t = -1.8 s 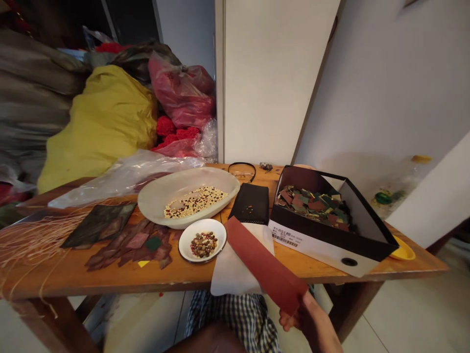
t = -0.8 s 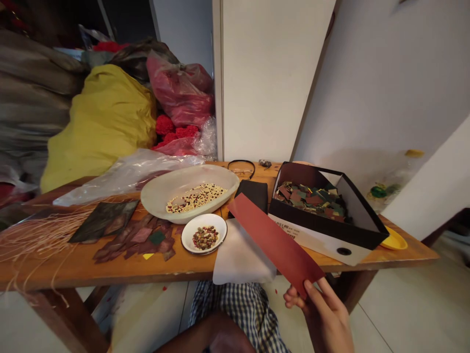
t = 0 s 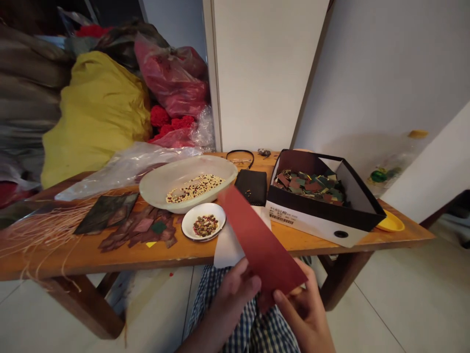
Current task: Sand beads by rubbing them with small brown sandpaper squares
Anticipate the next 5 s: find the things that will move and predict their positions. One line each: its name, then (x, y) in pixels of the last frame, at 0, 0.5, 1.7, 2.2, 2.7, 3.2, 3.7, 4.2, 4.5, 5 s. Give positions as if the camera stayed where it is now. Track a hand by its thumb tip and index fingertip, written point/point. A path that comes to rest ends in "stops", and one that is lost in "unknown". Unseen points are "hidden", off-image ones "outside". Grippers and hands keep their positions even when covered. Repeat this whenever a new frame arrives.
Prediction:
long reddish-brown sandpaper strip: (258, 242) (248, 234) (247, 234) (248, 230) (247, 229) (247, 222) (251, 227) (255, 220) (250, 241) (254, 244)
stack of torn brown sandpaper pieces: (265, 303) (282, 316) (274, 325) (269, 324) (267, 326) (267, 326) hidden hidden hidden hidden
left hand: (261, 274)/(268, 262) (252, 272)/(253, 282) (262, 285)/(252, 256) (264, 286)/(255, 257) (263, 289)/(253, 265) (263, 288)/(252, 263) (264, 295)/(256, 259) (263, 287)/(258, 272) (264, 282)/(266, 279) (266, 286)/(267, 287)
right hand: (277, 288)/(286, 260) (284, 287)/(271, 291) (271, 285)/(279, 318) (272, 284)/(278, 314) (273, 288)/(277, 317) (272, 290)/(276, 318) (271, 282)/(274, 300) (271, 289)/(274, 300) (272, 289)/(277, 306) (273, 286)/(283, 310)

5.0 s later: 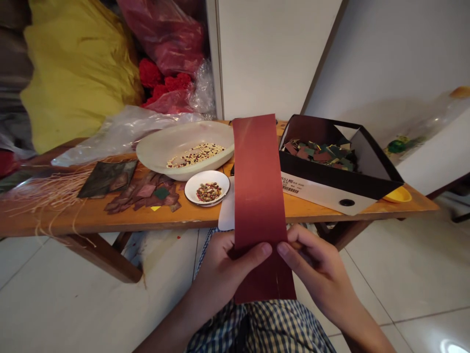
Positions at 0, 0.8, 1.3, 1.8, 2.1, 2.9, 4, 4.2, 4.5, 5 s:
long reddish-brown sandpaper strip: (261, 206) (262, 209) (262, 209) (261, 209) (260, 209) (257, 193) (258, 198) (258, 193) (257, 201) (257, 199)
left hand: (273, 244)/(273, 245) (273, 245)/(271, 251) (271, 244)/(270, 247) (273, 246)/(272, 250) (274, 243)/(273, 248) (271, 253)/(271, 246) (270, 248)/(273, 246) stops
right hand: (280, 243)/(288, 264) (280, 243)/(283, 262) (278, 244)/(281, 260) (279, 246)/(286, 263) (276, 242)/(284, 260) (278, 245)/(282, 262) (279, 251)/(282, 271) stops

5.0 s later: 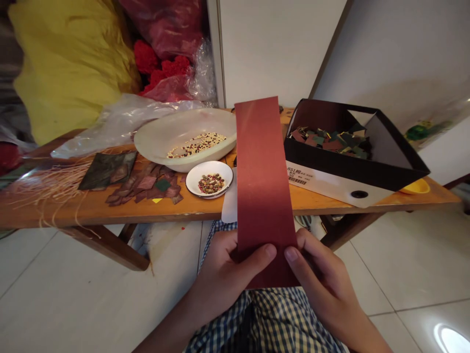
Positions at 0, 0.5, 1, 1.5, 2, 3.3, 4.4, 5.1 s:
long reddish-brown sandpaper strip: (264, 191) (265, 185) (263, 182) (262, 190) (263, 201) (258, 163) (258, 177) (262, 174)
stack of torn brown sandpaper pieces: hidden hidden hidden hidden hidden hidden (291, 287) (297, 272)
left hand: (278, 245)/(279, 244) (276, 248)/(279, 248) (273, 246)/(274, 249) (272, 244)/(276, 244) (274, 242)/(278, 242) (271, 241)/(272, 245) (274, 244)/(275, 246) (282, 223)/(277, 234)
right hand: (286, 249)/(290, 269) (287, 250)/(287, 268) (286, 249)/(287, 267) (288, 248)/(287, 266) (289, 247)/(290, 266) (284, 244)/(284, 260) (288, 246)/(284, 258) (292, 230)/(287, 241)

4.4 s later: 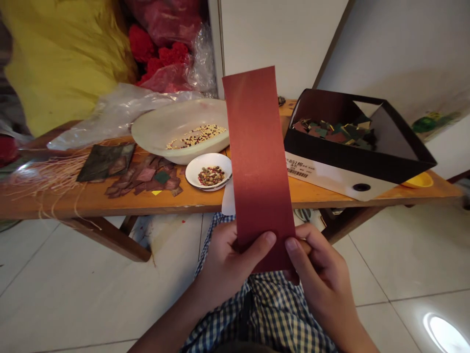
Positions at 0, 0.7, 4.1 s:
long reddish-brown sandpaper strip: (259, 169) (264, 163) (382, 130)
stack of torn brown sandpaper pieces: (292, 277) (298, 262) (288, 172)
left hand: (275, 234)/(276, 237) (284, 213)/(278, 225) (289, 250)/(294, 236)
right hand: (289, 237)/(285, 249) (294, 220)/(288, 232) (281, 187)/(281, 163)

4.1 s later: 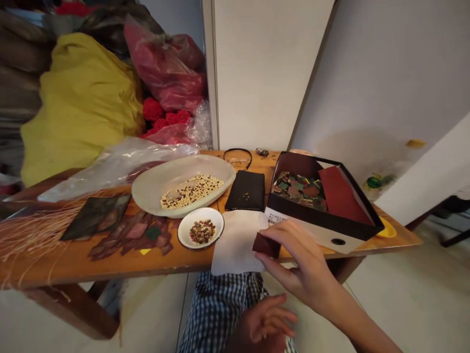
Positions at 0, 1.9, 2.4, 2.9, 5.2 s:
small brown sandpaper square: hidden hidden (298, 180) (251, 232) (240, 241)
right hand: (262, 258)/(260, 238) (297, 193)/(289, 188) (296, 177)/(295, 180) (256, 226)/(252, 228) unknown

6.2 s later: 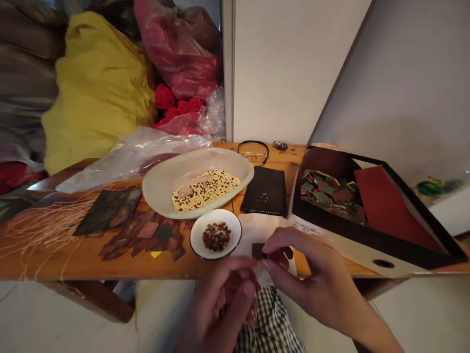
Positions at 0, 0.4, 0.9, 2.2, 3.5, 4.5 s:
small bead: (264, 256) (278, 264) (286, 247) hidden hidden hidden
left hand: (253, 275)/(261, 264) (280, 262)/(280, 270) (269, 280)/(275, 274) (258, 266)/(258, 252) stops
right hand: (267, 263)/(266, 261) (284, 275)/(277, 266) (289, 254)/(284, 250) (269, 257)/(264, 259) (270, 255)/(265, 258) (270, 247)/(265, 253)

